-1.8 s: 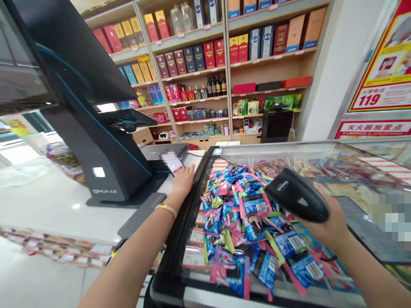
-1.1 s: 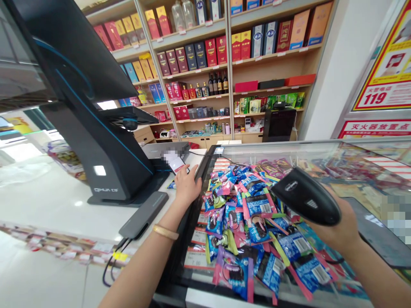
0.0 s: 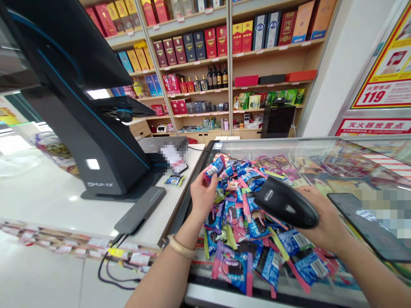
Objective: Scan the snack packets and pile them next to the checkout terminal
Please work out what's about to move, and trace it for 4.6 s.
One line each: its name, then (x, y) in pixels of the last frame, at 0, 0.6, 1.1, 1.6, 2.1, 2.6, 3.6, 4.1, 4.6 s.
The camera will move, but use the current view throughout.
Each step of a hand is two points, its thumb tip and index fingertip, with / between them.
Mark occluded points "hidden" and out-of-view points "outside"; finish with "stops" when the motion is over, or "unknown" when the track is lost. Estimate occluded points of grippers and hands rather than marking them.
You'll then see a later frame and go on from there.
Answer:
black barcode scanner: (286, 203) (279, 206) (293, 196) (293, 192) (298, 185) (296, 186) (279, 207) (284, 205) (297, 199)
blue and pink snack packet: (215, 167) (221, 172) (185, 164) (157, 181) stops
blue and green snack packet: hidden hidden hidden hidden hidden (216, 184) (224, 177) (221, 178) (156, 178)
left hand: (216, 174)/(215, 170) (222, 179)/(219, 171) (182, 168)/(182, 167) (170, 176)/(158, 162) (227, 200)/(220, 173) (221, 192)/(217, 177) (228, 184)/(226, 166) (225, 183)/(225, 169) (165, 173)/(154, 172)
right hand: (285, 212)/(282, 204) (282, 215)/(276, 207) (289, 208)/(288, 196) (290, 203)/(290, 191) (295, 196)/(296, 184) (293, 198)/(293, 189) (283, 216)/(275, 209) (285, 212)/(282, 210) (293, 210)/(294, 198)

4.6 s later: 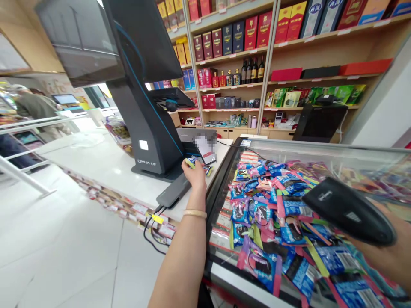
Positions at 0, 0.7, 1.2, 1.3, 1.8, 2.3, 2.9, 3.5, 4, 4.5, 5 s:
black barcode scanner: (348, 211) (347, 205) (343, 204) (345, 204) (335, 210) (323, 213) (322, 214) (341, 212) (343, 211) (339, 209) (338, 211)
blue and green snack packet: (191, 163) (201, 169) (201, 169) (201, 169) (201, 169) (201, 169) (201, 169) hidden hidden hidden hidden
blue and pink snack packet: hidden (239, 186) (235, 179) (233, 169) (242, 170) (250, 176) (255, 178) (199, 160) (203, 164) (201, 169) (201, 169)
left hand: (197, 160)/(187, 158) (241, 197)/(242, 183) (235, 188)/(237, 174) (238, 177)/(233, 164) (233, 162)/(251, 164) (247, 172)/(249, 158) (251, 175)/(251, 155) (185, 150)/(196, 150) (199, 160)/(214, 158) (256, 176)/(254, 170) (258, 176)/(258, 165)
right hand: (340, 222)/(342, 210) (336, 214)/(341, 205) (332, 214)/(335, 204) (337, 214)/(338, 202) (331, 218)/(328, 212) (326, 223)/(318, 212) (324, 223)/(318, 216) (338, 219)/(334, 210) (340, 217)/(337, 209) (337, 217)/(334, 208) (335, 221)/(332, 210)

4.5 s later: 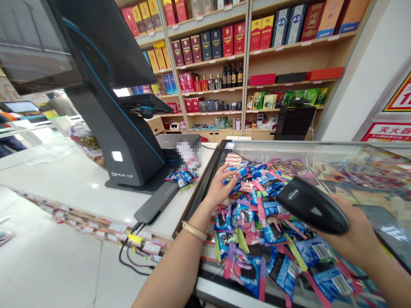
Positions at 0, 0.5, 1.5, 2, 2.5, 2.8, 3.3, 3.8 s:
black barcode scanner: (311, 205) (311, 207) (298, 211) (305, 211) (314, 205) (320, 199) (321, 190) (317, 192)
blue and pink snack packet: (235, 172) (234, 167) (239, 174) (224, 167) (213, 172) (207, 175) (196, 180) (196, 180)
left hand: (239, 180)/(236, 174) (241, 180)/(240, 169) (241, 182)/(238, 171) (225, 172)/(220, 164) unknown
right hand: (311, 212)/(307, 204) (309, 217)/(306, 206) (300, 220)/(293, 210) (304, 220)/(300, 210) (310, 217)/(310, 206) (315, 208)/(317, 201) (317, 202)/(319, 195) (316, 205)/(315, 195)

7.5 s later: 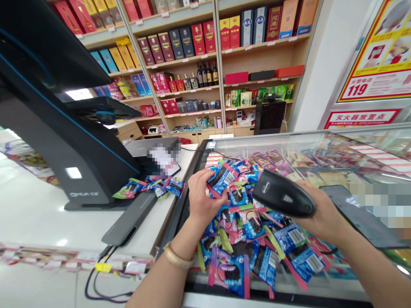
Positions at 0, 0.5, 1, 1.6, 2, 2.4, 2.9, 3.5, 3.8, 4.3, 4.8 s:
black barcode scanner: (284, 194) (280, 197) (289, 195) (296, 186) (290, 185) (290, 187) (282, 196) (276, 199) (280, 197) (288, 192) (286, 190)
blue and pink snack packet: (221, 179) (217, 176) (160, 169) (152, 185) (152, 185) (152, 185) (152, 185) (152, 185) (152, 185) hidden hidden
blue and green snack packet: (238, 196) (238, 196) (238, 196) (238, 196) (238, 196) (226, 188) (209, 176) (212, 175) (206, 175) (150, 178) (154, 181)
left hand: (222, 187)/(215, 175) (217, 185)/(211, 172) (164, 174)/(151, 168) (187, 172)/(175, 159) (241, 214)/(245, 185) (233, 195)/(231, 174) (203, 175)/(214, 167) (206, 177)/(220, 168) (200, 174)/(212, 167) (138, 174)/(156, 165) (230, 222)/(230, 197)
right hand: (282, 205)/(278, 197) (277, 210)/(273, 198) (284, 209)/(284, 197) (290, 199)/(293, 190) (288, 196)/(287, 187) (285, 197)/(286, 187) (281, 207)/(276, 198) (273, 213)/(269, 195) (279, 208)/(277, 200) (286, 205)/(283, 193) (282, 201)/(281, 190)

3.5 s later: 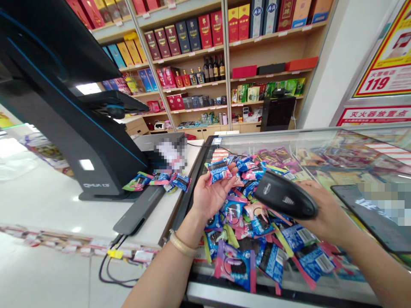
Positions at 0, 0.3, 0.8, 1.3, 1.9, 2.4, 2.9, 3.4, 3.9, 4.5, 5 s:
black barcode scanner: (285, 196) (290, 194) (298, 190) (296, 187) (291, 186) (298, 189) (284, 216) (284, 216) (294, 208) (294, 201) (292, 187)
blue and green snack packet: (220, 170) (213, 170) (157, 171) (162, 174) (162, 174) (162, 174) (162, 174) (162, 174) hidden hidden hidden
blue and pink snack packet: (234, 211) (234, 211) (234, 211) (234, 205) (235, 206) (218, 179) (210, 188) (213, 188) (155, 172) (137, 199) (137, 199)
left hand: (213, 171)/(227, 163) (207, 169)/(219, 162) (147, 167)/(164, 159) (237, 217)/(237, 192) (235, 213)/(235, 192) (212, 171)/(206, 171) (216, 169)/(212, 172) (220, 171)/(217, 174) (171, 167)/(168, 163) (175, 159)/(176, 159) (237, 194)/(236, 177)
right hand: (282, 210)/(278, 192) (289, 205)/(287, 198) (295, 202)/(293, 190) (291, 198)/(291, 187) (289, 198)/(288, 188) (294, 199)/(294, 194) (285, 221)/(276, 210) (286, 220)/(276, 211) (294, 212)/(287, 207) (294, 206)/(291, 202) (290, 200)/(289, 187)

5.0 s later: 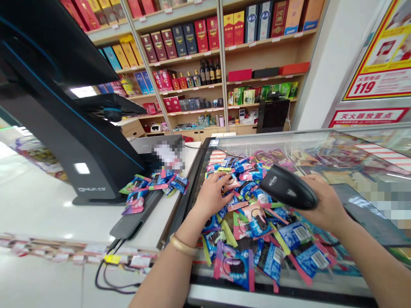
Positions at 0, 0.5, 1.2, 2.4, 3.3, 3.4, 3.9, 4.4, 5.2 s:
black barcode scanner: (288, 187) (288, 189) (284, 195) (291, 191) (280, 199) (280, 200) (280, 198) (291, 196) (291, 188)
blue and pink snack packet: (226, 181) (224, 171) (221, 170) (159, 178) (159, 178) (159, 178) (159, 178) hidden hidden
blue and pink snack packet: hidden hidden hidden (211, 188) (218, 175) (221, 174) (223, 175) (157, 170) (153, 178)
left hand: (235, 195)/(234, 178) (224, 177)/(221, 184) (230, 177)/(221, 174) (209, 182)/(207, 172) (219, 185)/(215, 173) (223, 186)/(217, 174) (227, 188)/(219, 176) (165, 164)/(156, 172) (222, 196)/(215, 187)
right hand: (286, 200)/(285, 187) (286, 199)/(284, 190) (283, 207)/(279, 194) (289, 201)/(289, 192) (281, 208)/(276, 197) (282, 209)/(276, 199) (281, 208)/(276, 199) (289, 206)/(289, 199) (290, 198)/(289, 189)

